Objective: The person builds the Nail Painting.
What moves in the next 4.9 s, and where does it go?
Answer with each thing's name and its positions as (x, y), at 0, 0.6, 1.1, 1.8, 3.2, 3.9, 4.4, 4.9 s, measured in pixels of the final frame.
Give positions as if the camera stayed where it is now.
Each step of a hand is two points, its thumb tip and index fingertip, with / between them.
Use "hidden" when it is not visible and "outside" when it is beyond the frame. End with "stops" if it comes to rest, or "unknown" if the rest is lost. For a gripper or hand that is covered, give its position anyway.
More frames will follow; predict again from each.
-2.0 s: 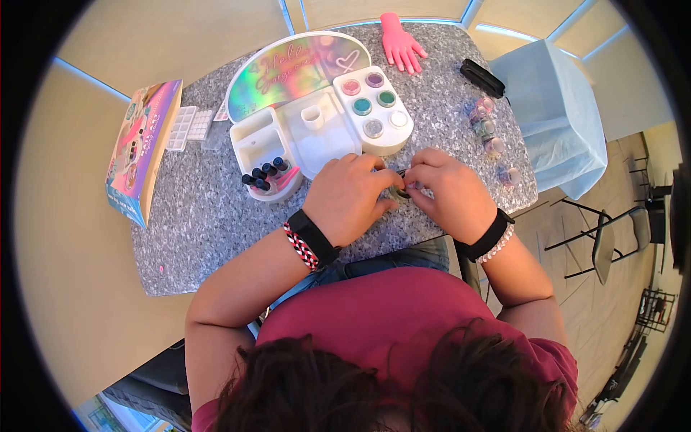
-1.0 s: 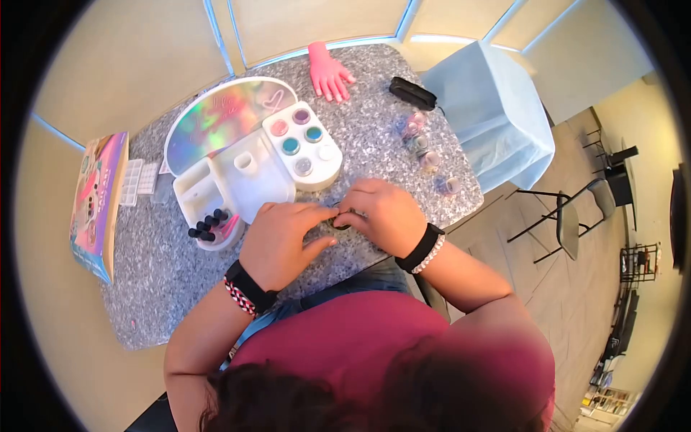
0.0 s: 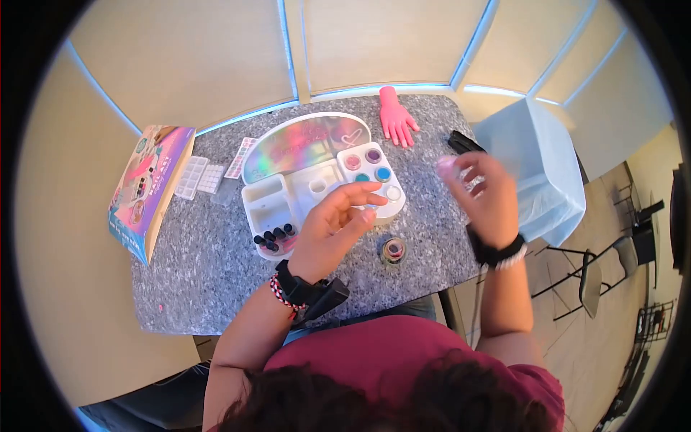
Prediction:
pink gem sticker strip: (447, 166) (368, 228) (364, 245) (346, 226) (350, 217) (392, 246) (390, 249) (391, 252)
left hand: (373, 214)/(376, 180) (365, 233)/(372, 217) (361, 240)/(371, 231) (332, 205)/(338, 178) (350, 216)/(334, 170) (344, 210)/(364, 189) (353, 211)/(374, 206) (365, 224)/(380, 224)
right hand: (450, 175)/(457, 167) (381, 227)/(375, 207) (376, 234)/(359, 228) (365, 250)/(358, 243) (376, 242)/(363, 228) (404, 248)/(399, 240) (399, 253)/(394, 245) (393, 262)/(396, 249)

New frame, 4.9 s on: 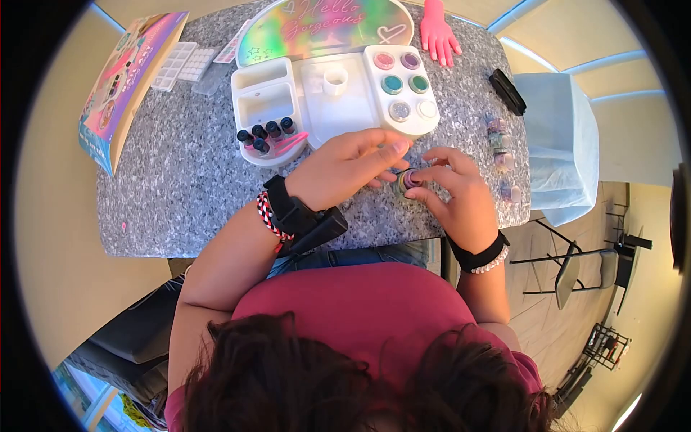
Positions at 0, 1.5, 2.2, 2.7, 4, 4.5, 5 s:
green gem sticker roll: (408, 181) (257, 93) (258, 110) stops
pink gem sticker strip: (412, 179) (265, 93) hidden hidden hidden hidden hidden
purple gem sticker roll: (510, 192) (510, 192) (510, 192) (519, 193) (444, 146) (430, 141) (430, 145)
left hand: (396, 136)/(407, 141) (260, 97)/(257, 74) (228, 86)/(245, 53) (419, 124)/(432, 111) (420, 151)/(424, 134) (417, 140)/(419, 125) (419, 139)/(422, 126)
right hand: (414, 192)/(422, 177) (420, 177)/(432, 139) (515, 174)/(528, 158) (510, 190)/(523, 177) (452, 157)/(483, 129) (436, 163)/(464, 138) (508, 157)/(529, 146)

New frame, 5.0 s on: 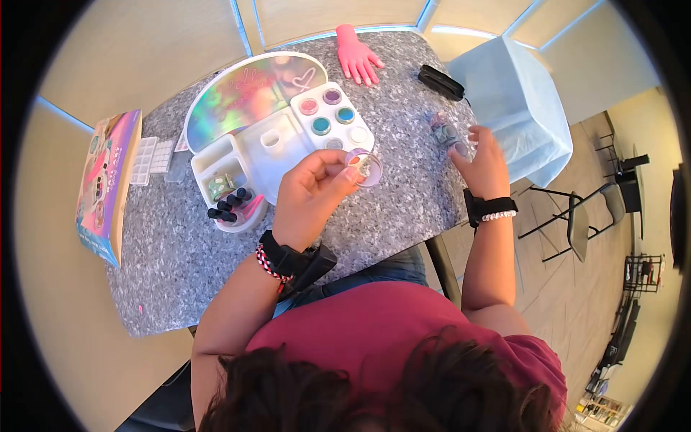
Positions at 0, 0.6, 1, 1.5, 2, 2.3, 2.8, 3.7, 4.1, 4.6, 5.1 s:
purple gem sticker roll: (364, 168) (360, 166) (363, 169) (362, 171) (350, 180) (370, 178) (345, 164) (359, 166) (352, 166) (345, 166) (365, 173)
pale pink gem sticker strip: (460, 149) (370, 181) (371, 177) (366, 176) (359, 185) (373, 181) (350, 168) (359, 167) hidden hidden hidden
teal gem sticker strip: (445, 134) (445, 134) (445, 134) (445, 134) (445, 134) (445, 134) (445, 134) (399, 157) (364, 164) (354, 166) (369, 181)
left hand: (349, 168)/(352, 155) (357, 173)/(356, 161) (358, 174)/(356, 162) (361, 185)/(346, 148) (351, 185)/(314, 135) (366, 195)/(346, 146) (344, 174)/(312, 126) (346, 166)/(319, 134) (344, 166)/(315, 136) (355, 174)/(317, 134) (365, 192)/(341, 142)
right hand: (456, 145)/(473, 126) (377, 191)/(378, 170) (367, 188)/(376, 167) (372, 184)/(386, 142) (356, 197)/(368, 162) (380, 170)/(398, 132) (363, 177)/(376, 143) (406, 167)/(405, 138) (373, 178)/(373, 157) (362, 182)/(366, 158) (369, 177)/(381, 136)

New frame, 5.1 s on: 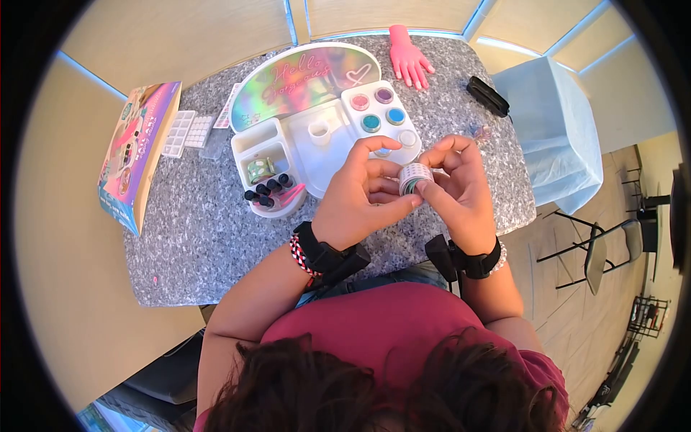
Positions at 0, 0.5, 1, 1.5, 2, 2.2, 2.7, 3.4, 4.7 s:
purple gem sticker roll: (416, 178) (397, 180) (406, 182) (393, 169) (399, 168) (396, 165) (396, 164) (390, 164) (319, 130)
teal gem sticker strip: (416, 186) (405, 190) (408, 188) (397, 177) (402, 173) (400, 171) (398, 164) (391, 166) (323, 137)
lilac gem sticker strip: (478, 131) (478, 131) (478, 131) (478, 131) (478, 131) (478, 131) (476, 138) (398, 163) (324, 138)
left hand: (412, 197)/(393, 143) (392, 185)/(368, 123) (396, 197)/(395, 141) (391, 177)/(356, 117) (401, 180)/(371, 122) (400, 177)/(369, 122) (396, 172)/(366, 124) (386, 167)/(361, 122) (323, 151)/(287, 91)
right hand: (418, 182)/(434, 143) (395, 201)/(408, 165) (413, 186)/(432, 140) (403, 188)/(417, 148) (408, 176)/(428, 143) (421, 170)/(440, 136) (473, 134)/(472, 127) (410, 174)/(409, 160) (338, 148)/(336, 99)

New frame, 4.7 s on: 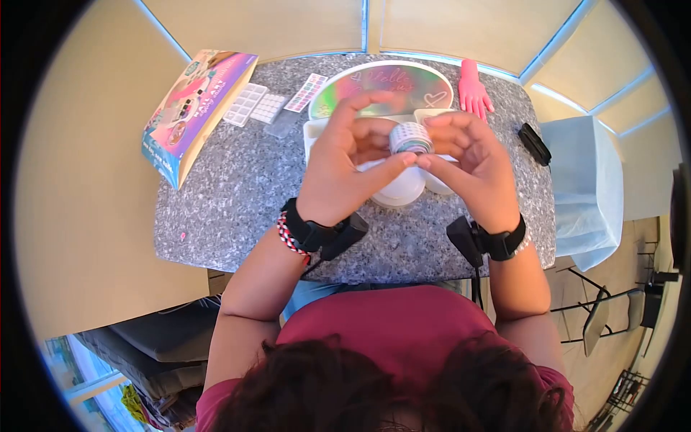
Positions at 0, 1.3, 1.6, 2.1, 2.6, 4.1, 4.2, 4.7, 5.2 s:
purple gem sticker roll: (410, 139) (342, 137) (338, 151) stops
clear tray of white false nails: (245, 104) (245, 104) (245, 104) (245, 104) (245, 103) (321, 112) stops
clear tray of pale pink false nails: (269, 108) (269, 108) (269, 108) (269, 108) (269, 108) (269, 108) (269, 108) (268, 106) (272, 93)
left hand: (410, 157)/(388, 98) (321, 166)/(334, 152) (316, 166)/(319, 154) (301, 149)/(301, 132) (243, 121)/(224, 105) (299, 124)/(299, 110) (295, 122)/(295, 110) (273, 115)/(251, 101) (269, 107)/(244, 98)
right hand: (421, 159)/(428, 117) (356, 139)/(345, 121) (347, 156)/(341, 144) (353, 153)/(340, 142) (353, 112)/(343, 103) (339, 103)/(338, 90) (343, 103)/(342, 92) (348, 102)/(341, 89) (351, 102)/(349, 88)

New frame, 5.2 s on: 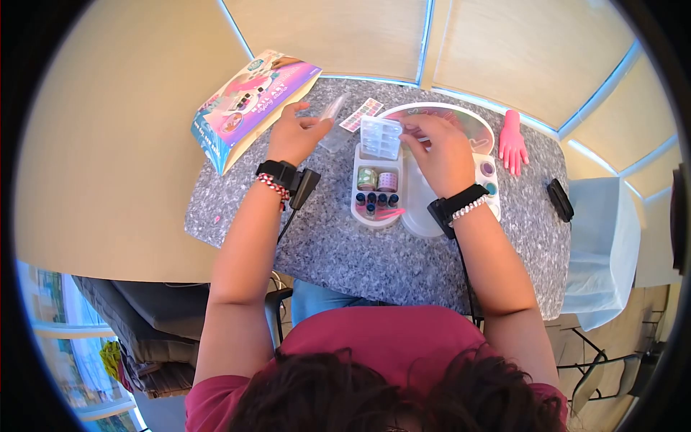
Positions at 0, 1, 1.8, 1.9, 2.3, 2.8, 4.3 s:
clear tray of pale pink false nails: (333, 109) (365, 115) (375, 128) (375, 129) (376, 143) (377, 148) hidden
left hand: (329, 121)/(305, 107) (343, 120)/(347, 107) (375, 155)/(356, 110) (367, 146)/(348, 111) (359, 141)/(358, 130) (349, 130)/(348, 125) (383, 153)/(380, 106)
right hand: (405, 135)/(406, 121) (404, 132)/(409, 129) (389, 132)/(387, 120) (393, 136)/(390, 120) (396, 143)/(394, 133) (403, 145)/(396, 140) (399, 136)/(396, 127)

